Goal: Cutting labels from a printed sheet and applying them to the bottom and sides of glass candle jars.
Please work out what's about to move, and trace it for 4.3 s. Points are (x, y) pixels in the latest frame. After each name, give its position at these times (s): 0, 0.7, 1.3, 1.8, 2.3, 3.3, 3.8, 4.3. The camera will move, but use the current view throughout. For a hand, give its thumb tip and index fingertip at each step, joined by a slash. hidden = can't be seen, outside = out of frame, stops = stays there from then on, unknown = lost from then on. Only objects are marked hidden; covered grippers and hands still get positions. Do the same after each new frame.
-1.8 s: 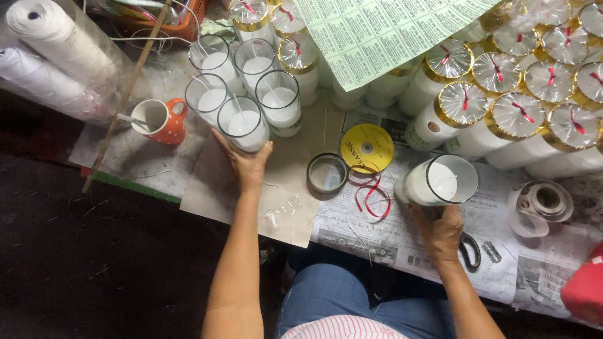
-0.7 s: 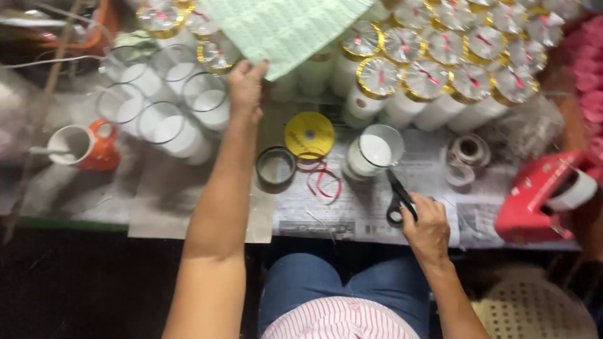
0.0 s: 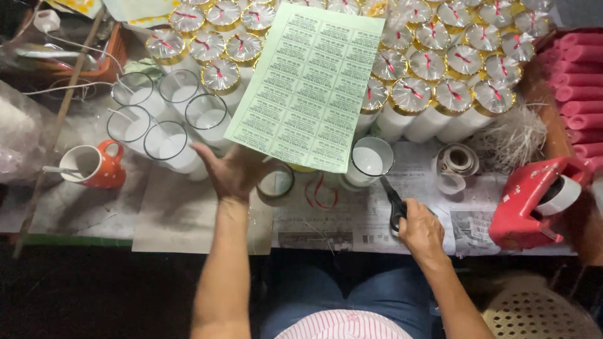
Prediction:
green printed label sheet: (309, 87) (319, 84) (284, 113) (277, 148) (279, 158) (284, 158) (355, 184) (316, 178)
black-handled scissors: (395, 202) (409, 233) (389, 260) (363, 267) (375, 274) (416, 205) (397, 135) hidden
left hand: (192, 143)/(254, 115) (276, 104)/(277, 102) (247, 148)/(248, 142) (255, 191)/(256, 185) (256, 200)/(260, 193) (274, 218)/(272, 216) (310, 220)/(266, 152) (272, 198)/(278, 194)
right hand: (402, 220)/(404, 205) (407, 253)/(409, 233) (386, 277)/(380, 256) (366, 293)/(359, 265) (369, 295)/(365, 264) (380, 223)/(402, 203) (418, 175)/(396, 130) unknown

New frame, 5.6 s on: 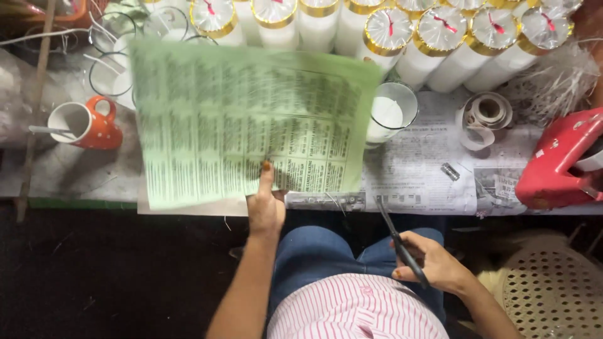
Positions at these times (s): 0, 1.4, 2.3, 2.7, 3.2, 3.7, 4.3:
green printed label sheet: (253, 124) (219, 146) (226, 156) (229, 157) (233, 162) (236, 172) (237, 179)
black-handled scissors: (399, 247) (348, 213) (347, 214) (348, 213) (351, 213) (354, 216) (355, 207)
left hand: (268, 165)/(282, 179) (252, 190)/(263, 188) (257, 202)/(258, 194) (258, 206)/(259, 197) (259, 214)/(261, 204) (264, 212)/(277, 217) (267, 216)/(278, 248)
right hand: (392, 275)/(389, 249) (337, 244)/(336, 227) (334, 246)/(335, 228) (333, 244)/(336, 228) (334, 239)/(336, 226) (335, 234)/(338, 225) (343, 225)/(335, 213)

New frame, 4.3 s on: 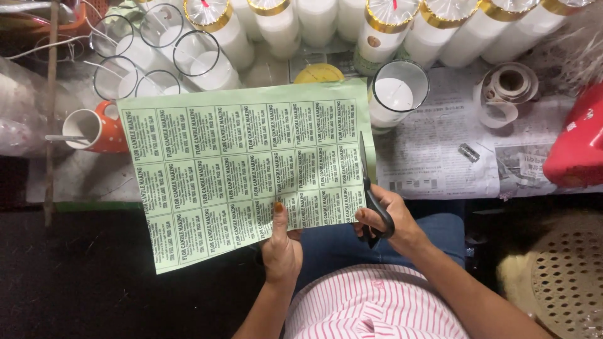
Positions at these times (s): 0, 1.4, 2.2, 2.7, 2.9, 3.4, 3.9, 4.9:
green printed label sheet: (248, 171) (248, 198) (247, 193) (237, 163) (248, 149) (275, 137) (277, 140) (280, 144)
black-handled scissors: (369, 193) (367, 188) (378, 201) (404, 229) (412, 239) (422, 227) stops
left hand: (280, 206)/(293, 237) (273, 235)/(287, 252) (258, 232)/(274, 239) (250, 223)/(258, 214) (262, 221)/(261, 200) (266, 198)/(268, 174) (267, 200)/(268, 180) (270, 204)/(271, 186)
right hand: (356, 212)/(349, 200) (355, 205)/(344, 185) (372, 233)/(364, 201) (409, 256)/(391, 222) (420, 271)/(400, 234) (441, 262)/(413, 236) (441, 265)/(413, 236) (438, 266)/(413, 235)

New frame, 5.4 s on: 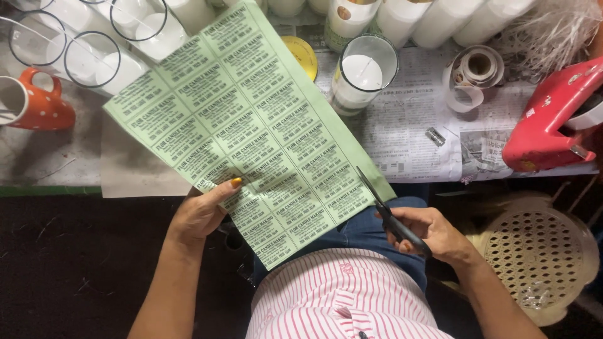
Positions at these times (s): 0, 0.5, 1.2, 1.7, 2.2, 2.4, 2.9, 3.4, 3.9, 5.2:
green printed label sheet: (250, 128) (254, 136) (271, 153) (277, 162) (280, 164) (286, 170) (286, 165) (282, 167) (280, 167) (267, 169)
black-handled scissors: (386, 215) (386, 214) (385, 208) (385, 207) (381, 203) (381, 200) (373, 187) (362, 175) (355, 169) (331, 140)
left hand: (236, 190)/(239, 170) (239, 197)/(243, 179) (249, 200)/(255, 186) (253, 199)/(261, 184) (261, 202)/(268, 189) (264, 203)/(271, 189) (263, 204)/(270, 192) (261, 207)/(266, 196) (257, 212)/(263, 198) (250, 209)/(256, 196)
right hand: (395, 250)/(380, 219) (391, 246)/(380, 216) (391, 245)/(375, 213) (389, 244)/(372, 212) (379, 238)/(367, 206) (384, 234)/(366, 203) (370, 221)/(360, 196) (357, 205)/(348, 179) (355, 197)/(345, 174) (324, 162)/(319, 142)

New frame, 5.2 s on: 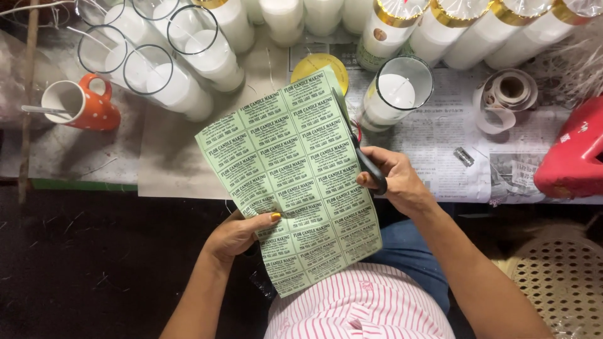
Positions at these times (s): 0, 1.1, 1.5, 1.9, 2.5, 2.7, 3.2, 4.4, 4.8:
green printed label sheet: (292, 179) (258, 168) (261, 137) (264, 136) (272, 135) (275, 136) (280, 141) (283, 116) (284, 116)
black-handled scissors: (360, 154) (355, 151) (384, 221) (369, 223) (348, 199) (345, 196) (341, 185) (376, 226) (375, 225)
left hand: (274, 217)/(279, 204) (247, 211)/(253, 194) (255, 172)/(254, 163) (257, 176)/(255, 172) (261, 177)/(257, 171) (264, 174)/(261, 166) (273, 175)/(270, 166) (271, 161)/(273, 146) (271, 162)/(272, 149)
right hand: (352, 176)/(347, 155) (357, 174)/(352, 160) (381, 243)/(377, 220) (370, 246)/(365, 227) (349, 222)/(346, 207) (347, 220)/(342, 205) (344, 209)/(339, 195) (384, 257)/(369, 232) (385, 258)/(369, 230)

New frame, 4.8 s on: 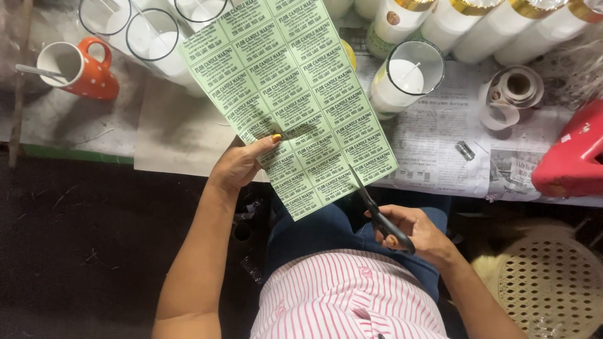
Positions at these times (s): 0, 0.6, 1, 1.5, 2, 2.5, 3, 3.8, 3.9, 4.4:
green printed label sheet: (290, 96) (291, 99) (300, 101) (299, 110) (309, 119) (308, 120) (298, 116) (295, 110) (291, 108) (289, 107)
black-handled scissors: (376, 211) (376, 211) (375, 205) (375, 203) (375, 194) (368, 177) (362, 169) (341, 134) (338, 132) (334, 122)
left hand: (274, 143)/(276, 129) (274, 143)/(276, 130) (280, 145)/(283, 132) (284, 150)/(288, 139) (291, 157)/(295, 148) (296, 157)/(300, 147) (290, 154)/(293, 142) (284, 148)/(287, 135) (283, 145)/(287, 132) (283, 139)/(287, 128)
right hand: (384, 242)/(368, 216) (379, 243)/(369, 215) (378, 239)/(368, 210) (375, 235)/(368, 208) (373, 226)/(366, 199) (367, 204)/(357, 183) (357, 195)/(351, 173) (338, 159)/(334, 139) (335, 157)/(331, 137) (332, 147)/(329, 127)

